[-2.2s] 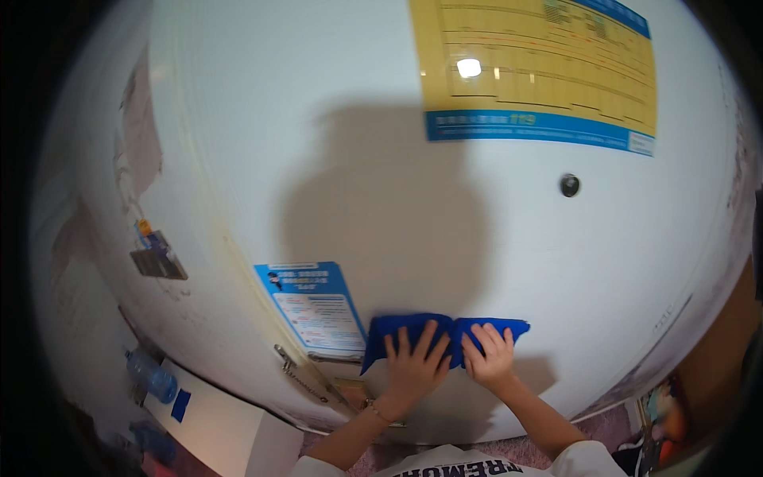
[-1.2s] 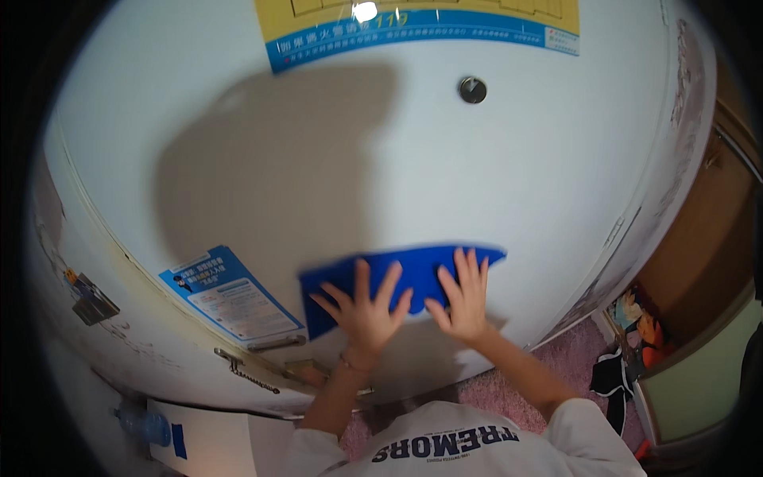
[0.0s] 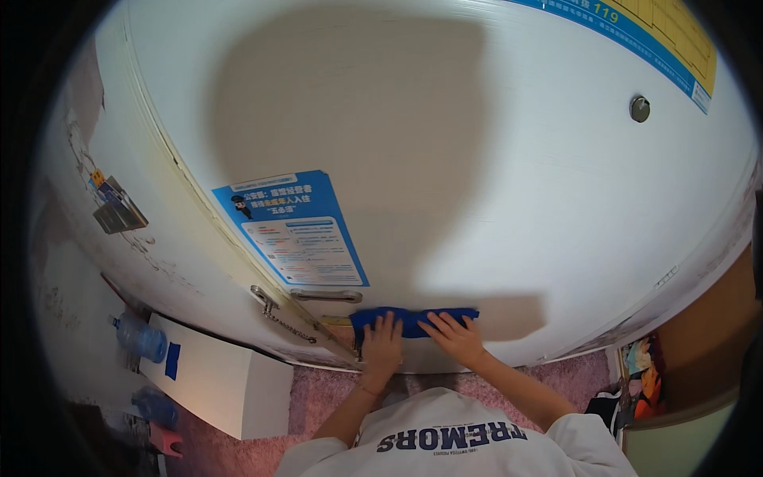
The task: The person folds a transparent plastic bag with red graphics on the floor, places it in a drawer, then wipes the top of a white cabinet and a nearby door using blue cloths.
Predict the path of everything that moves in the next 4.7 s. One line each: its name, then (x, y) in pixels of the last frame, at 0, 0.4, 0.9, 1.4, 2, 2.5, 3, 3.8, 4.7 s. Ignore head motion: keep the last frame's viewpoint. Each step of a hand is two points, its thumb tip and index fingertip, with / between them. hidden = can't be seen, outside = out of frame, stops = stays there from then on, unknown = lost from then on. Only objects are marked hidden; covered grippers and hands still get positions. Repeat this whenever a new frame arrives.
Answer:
blue cloth: (412, 321) (336, 313) (376, 310) (328, 300) (428, 305) (456, 323) (478, 303) (502, 303) (592, 252)
left hand: (392, 333)/(391, 319) (333, 339)/(314, 317) (371, 336)/(358, 317) (328, 318)/(306, 302) (421, 329)/(415, 302) (440, 346)/(450, 327) (447, 318)/(468, 302) (479, 316)/(496, 303) (577, 274)/(594, 251)
right hand: (436, 334)/(419, 322) (355, 343)/(332, 323) (386, 321)/(377, 306) (337, 325)/(320, 309) (438, 322)/(440, 305) (476, 336)/(479, 321) (507, 322)/(509, 300) (514, 312)/(538, 293) (600, 262)/(628, 238)

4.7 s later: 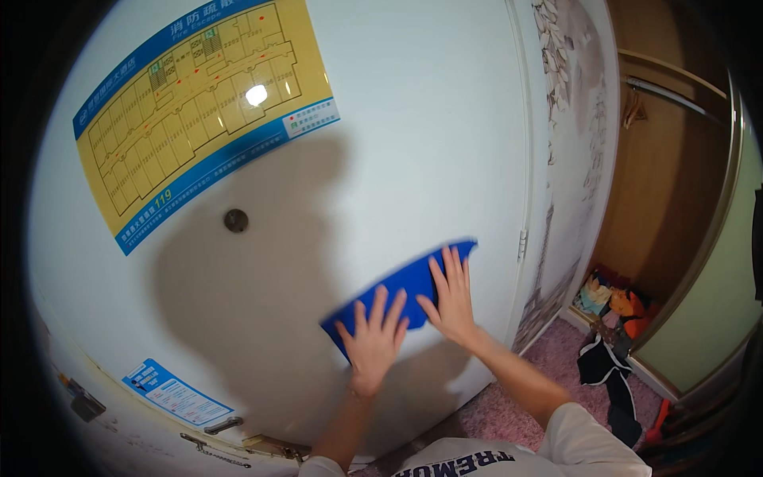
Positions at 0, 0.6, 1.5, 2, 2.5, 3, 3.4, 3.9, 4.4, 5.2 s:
blue cloth: (399, 295) (416, 310) (419, 187) (458, 201) (467, 321) (413, 303) (436, 366) (506, 206) (519, 248) (516, 231)
left hand: (401, 319)/(398, 293) (411, 332)/(412, 310) (414, 235)/(400, 199) (461, 234)/(453, 204) (457, 336)/(465, 319) (402, 334)/(394, 319) (428, 382)/(429, 373) (508, 230)/(509, 205) (525, 274)/(527, 253) (521, 268)/(519, 252)
right hand: (417, 296)/(428, 259) (430, 316)/(440, 280) (424, 200)/(432, 151) (468, 215)/(476, 176) (470, 324)/(478, 303) (433, 306)/(425, 290) (460, 366)/(451, 354) (527, 200)/(524, 180) (536, 243)/(536, 234) (528, 227)/(522, 217)

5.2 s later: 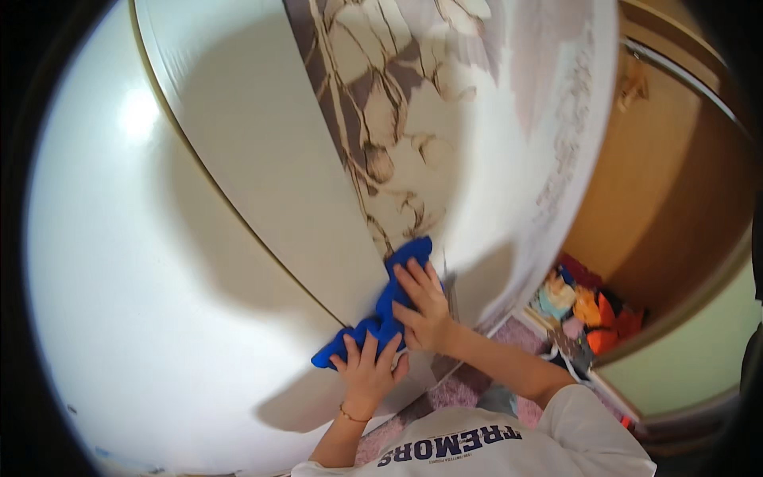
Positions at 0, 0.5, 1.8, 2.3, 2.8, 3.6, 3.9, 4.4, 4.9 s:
blue cloth: (383, 310) (350, 149) (448, 187) (450, 288) (434, 239) (445, 223) (456, 274) (501, 99) (498, 230)
left hand: (397, 351)/(393, 333) (370, 221)/(323, 175) (441, 218)/(437, 192) (451, 296)/(433, 289) (439, 256)/(411, 241) (450, 246)/(432, 224) (453, 295)/(440, 282) (509, 125)/(489, 90) (494, 248)/(486, 232)
right hand: (394, 317)/(382, 304) (383, 178)/(368, 111) (468, 206)/(466, 162) (468, 285)/(462, 270) (452, 244)/(446, 218) (455, 229)/(457, 192) (463, 276)/(465, 249) (511, 107)/(517, 67) (506, 228)/(504, 208)

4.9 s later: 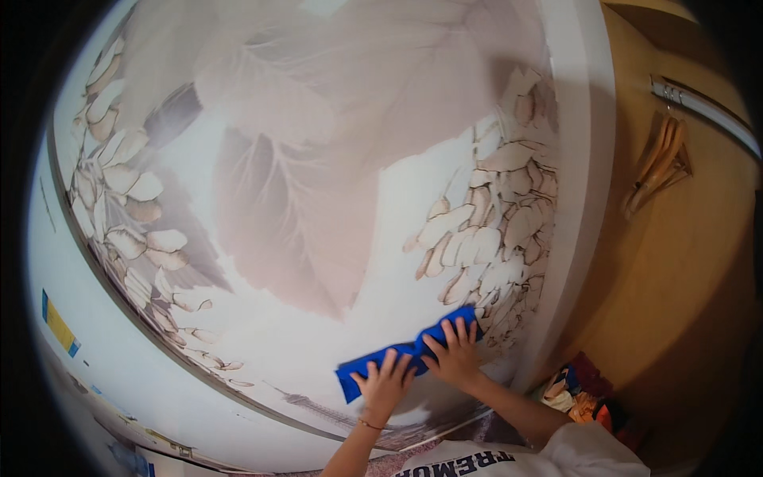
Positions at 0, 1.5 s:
blue cloth: (410, 353) (426, 341)
left hand: (407, 368)/(398, 352) (424, 358)/(417, 343)
right hand: (418, 354)/(417, 334) (439, 341)/(441, 321)

